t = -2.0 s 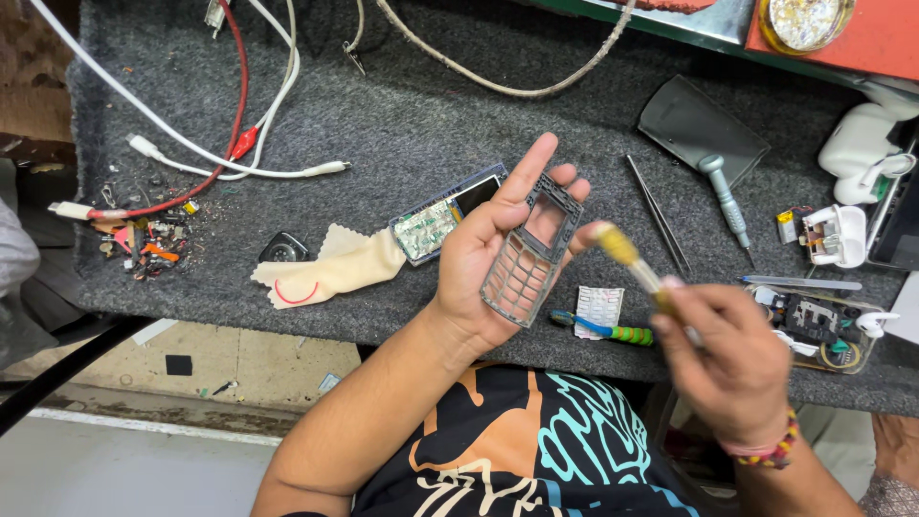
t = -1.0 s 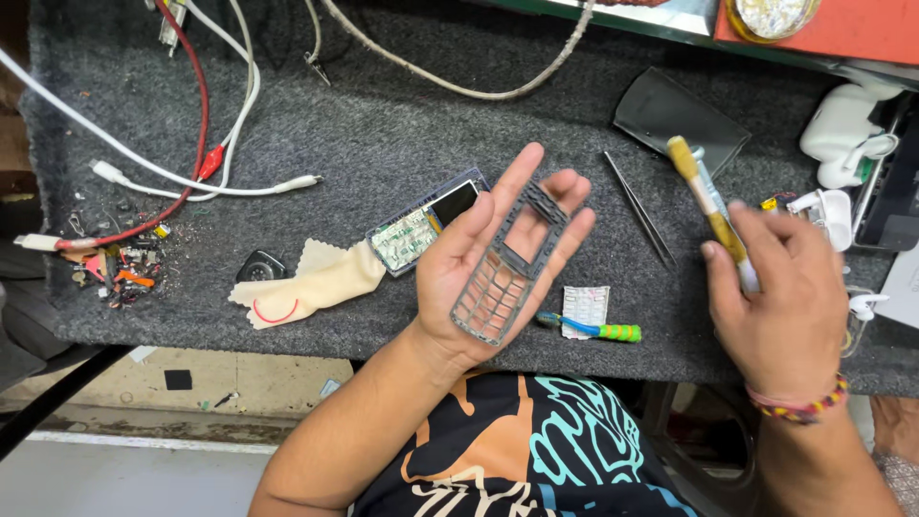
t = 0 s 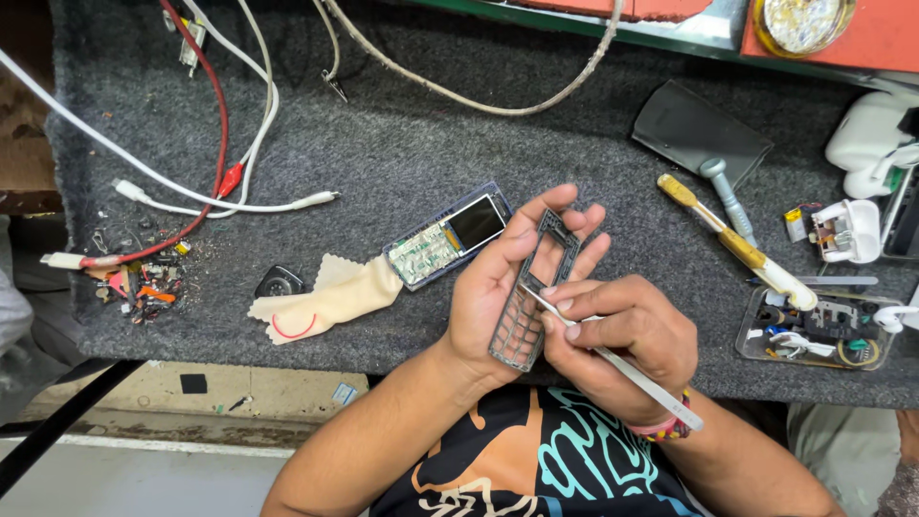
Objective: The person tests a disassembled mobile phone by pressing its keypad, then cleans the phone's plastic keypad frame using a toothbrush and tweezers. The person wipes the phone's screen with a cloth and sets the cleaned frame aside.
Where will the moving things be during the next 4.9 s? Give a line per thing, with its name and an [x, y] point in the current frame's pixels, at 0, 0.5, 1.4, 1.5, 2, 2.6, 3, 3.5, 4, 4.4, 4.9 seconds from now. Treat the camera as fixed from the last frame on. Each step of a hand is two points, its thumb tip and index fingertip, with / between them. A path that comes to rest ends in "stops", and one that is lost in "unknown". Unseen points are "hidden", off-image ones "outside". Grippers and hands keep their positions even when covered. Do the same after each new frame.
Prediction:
dark plastic phone keypad frame: [534, 290] [539, 292] [545, 309] [547, 312] [548, 313] [543, 308] [543, 308] [549, 308] [548, 307] [547, 303] [559, 312]
metal tweezers: [610, 356] [617, 356] [652, 340] [657, 351] [656, 346] [660, 354] [658, 355] [658, 381] [647, 384] stops
left hand: [529, 232]/[570, 192] [533, 239]/[572, 197] [556, 246]/[602, 216] [560, 248]/[607, 219] [561, 251]/[609, 227] [559, 246]/[608, 225] [560, 247]/[607, 228] [561, 257]/[601, 210] [564, 259]/[601, 210] [561, 259]/[596, 204] [582, 274]/[606, 216]
right hand: [544, 320]/[583, 330] [545, 315]/[584, 330] [577, 312]/[615, 326] [574, 327]/[606, 335] [579, 332]/[609, 332] [584, 344]/[625, 353] [580, 344]/[617, 346] [579, 358]/[615, 367] [576, 368]/[606, 375] [574, 370]/[608, 377] [568, 369]/[600, 373]

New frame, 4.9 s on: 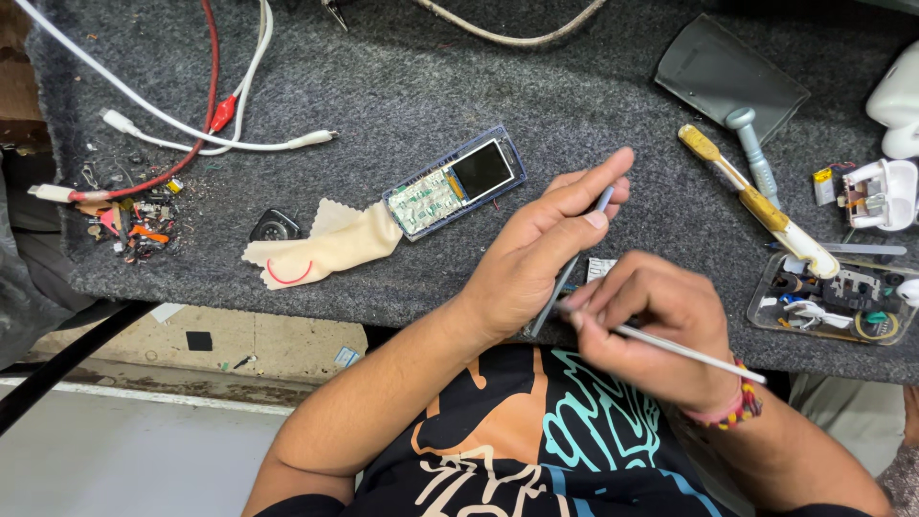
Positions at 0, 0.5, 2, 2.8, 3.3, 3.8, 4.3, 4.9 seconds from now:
dark plastic phone keypad frame: [570, 264] [564, 267] [557, 230] [553, 231] [577, 230] [571, 228] [568, 235] [564, 233]
metal tweezers: [661, 343] [656, 347] [598, 362] [682, 308] [685, 310] [682, 300] [685, 298] [671, 348]
left hand: [599, 222]/[628, 161] [587, 218]/[626, 157] [536, 218]/[595, 124] [534, 254]/[590, 137] [561, 280]/[616, 156] [556, 280]/[611, 158] [551, 277]/[610, 154] [549, 278]/[601, 153]
right hand: [577, 325]/[610, 329] [573, 332]/[608, 337] [562, 321]/[562, 319] [603, 307]/[632, 287] [591, 308]/[617, 290] [588, 308]/[610, 290] [592, 302]/[616, 282] [577, 311]/[606, 300]

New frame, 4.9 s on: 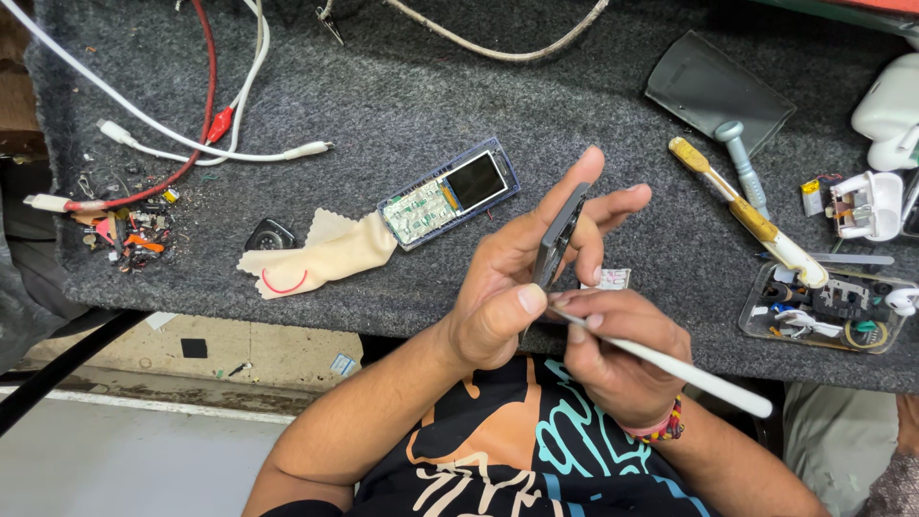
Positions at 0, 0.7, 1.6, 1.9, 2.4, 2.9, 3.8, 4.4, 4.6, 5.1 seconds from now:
metal tweezers: [661, 360] [656, 357] [657, 379] [625, 378] [623, 379] [625, 384] [631, 376] [637, 366] stops
left hand: [539, 293]/[590, 170] [530, 275]/[582, 161] [542, 266]/[591, 166] [545, 260]/[601, 175] [544, 258]/[606, 179] [543, 263]/[598, 172] [551, 277]/[606, 169] [552, 263]/[604, 176] stops
right hand: [568, 323]/[596, 313] [574, 316]/[604, 308] [582, 315]/[609, 314] [563, 327]/[579, 319] [562, 335]/[578, 329] [562, 341]/[583, 333] [561, 333]/[584, 323] [571, 322]/[595, 314] stops

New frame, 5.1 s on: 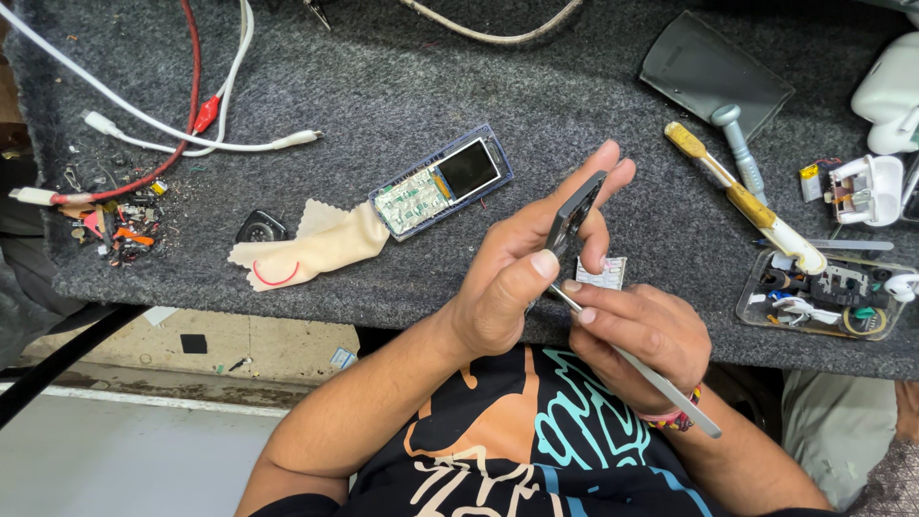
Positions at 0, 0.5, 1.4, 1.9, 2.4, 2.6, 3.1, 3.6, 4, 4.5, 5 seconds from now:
dark plastic phone keypad frame: [567, 233] [573, 228] [553, 241] [560, 248] [557, 244] [557, 242] [551, 234] [567, 247] [588, 248] [608, 219] [565, 277]
yellow and white toothbrush: [744, 198] [744, 198] [744, 198] [744, 198] [744, 198] [744, 198] [744, 198] [744, 198] [744, 198] [756, 200] [737, 244]
metal tweezers: [636, 362] [661, 354] [627, 353] [615, 338] [611, 329] [612, 334] [618, 331] [760, 329] [859, 287] [695, 287] [695, 287]
left hand: [547, 258]/[601, 163] [550, 263]/[607, 161] [510, 214]/[612, 165] [523, 221]/[624, 181] [525, 218]/[620, 175] [524, 215]/[609, 164] [518, 204]/[594, 154] [532, 215]/[623, 169] [565, 214]/[621, 170] [605, 255]/[617, 179] [607, 258]/[632, 209]
right hand: [569, 316]/[592, 310] [589, 300]/[620, 299] [562, 315]/[594, 310] [554, 297]/[588, 298] [557, 293]/[590, 293] [556, 291]/[592, 294] [569, 278]/[600, 284] [693, 299]/[727, 285] [770, 262]/[755, 265] [738, 227]/[775, 210] [714, 259]/[734, 218]

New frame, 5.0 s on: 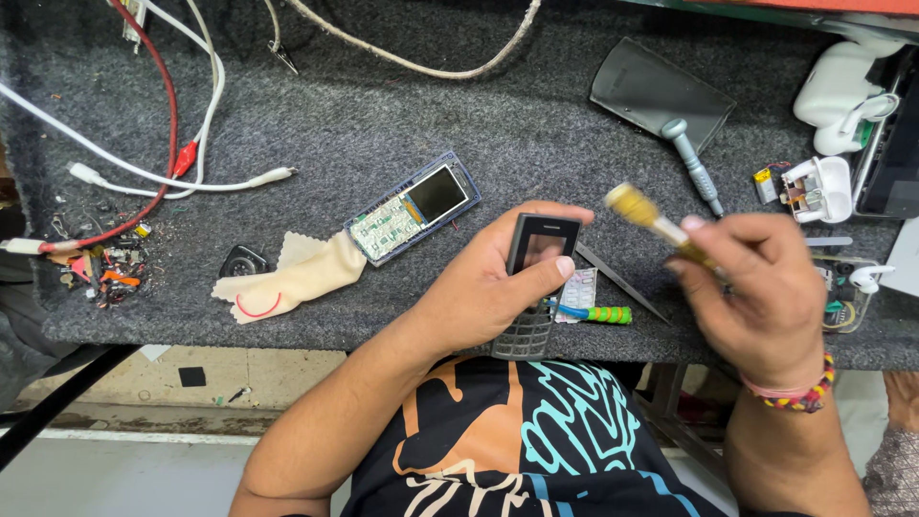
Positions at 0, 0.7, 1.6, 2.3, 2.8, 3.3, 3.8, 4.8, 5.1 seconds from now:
dark plastic phone keypad frame: [534, 287] [528, 315] [488, 306] [509, 328] [508, 337] [504, 338] [503, 336] [504, 269] [483, 263]
yellow and white toothbrush: [689, 244] [643, 269] [700, 210] stops
short blue and green toothbrush: [589, 313] [589, 313] [581, 332] [605, 276] [601, 283] [648, 250] [644, 304] [579, 317] [563, 317]
left hand: [571, 267]/[592, 218] [574, 294]/[611, 255] [520, 234]/[570, 208] [515, 219]/[603, 214] [527, 226]/[612, 228] [522, 236]/[609, 235] [524, 235]/[612, 239] [479, 189]/[547, 180] [446, 183]/[552, 175]
right hand: [678, 260]/[689, 220] [668, 277]/[639, 256] [602, 345]/[584, 323] [599, 284]/[590, 264] [601, 288]/[572, 276] [650, 257]/[655, 235] [653, 307]/[622, 306] [587, 329]/[581, 308] [562, 324]/[553, 314]

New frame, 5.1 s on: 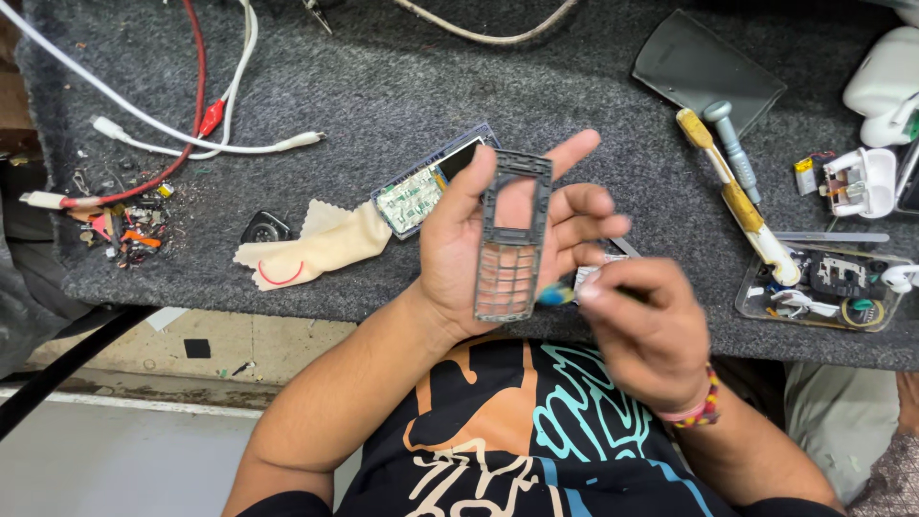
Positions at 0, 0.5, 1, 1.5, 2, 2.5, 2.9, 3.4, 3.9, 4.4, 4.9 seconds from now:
dark plastic phone keypad frame: [513, 236] [509, 235] [516, 232] [512, 239] [587, 256] [663, 274] [699, 343] [711, 330] [663, 304] [687, 209] [687, 209]
short blue and green toothbrush: [596, 293] [529, 327] [561, 312] [563, 316] [674, 260] [643, 234] stops
disassembled phone body with screen: [432, 184] [432, 184] [432, 184] [432, 184] [432, 184] [432, 184] [444, 176] [490, 227] [541, 250] [516, 246] [417, 309]
left hand: [481, 149]/[590, 147] [477, 147]/[576, 139] [481, 149]/[581, 144] [475, 140]/[576, 136] [665, 315]/[650, 199] [626, 276]/[668, 218] [474, 208]/[438, 105] [546, 239]/[529, 185] [551, 247]/[564, 195] [552, 276]/[536, 198] [417, 339]/[447, 284]
right hand: [588, 303]/[583, 291] [545, 340]/[511, 317] [572, 328]/[538, 312] [603, 341]/[561, 323] [683, 274]/[689, 251] [657, 294]/[697, 222] [736, 342]/[672, 267] [790, 319]/[658, 289] [720, 329]/[663, 252] [671, 296]/[701, 258] [527, 346]/[525, 338]

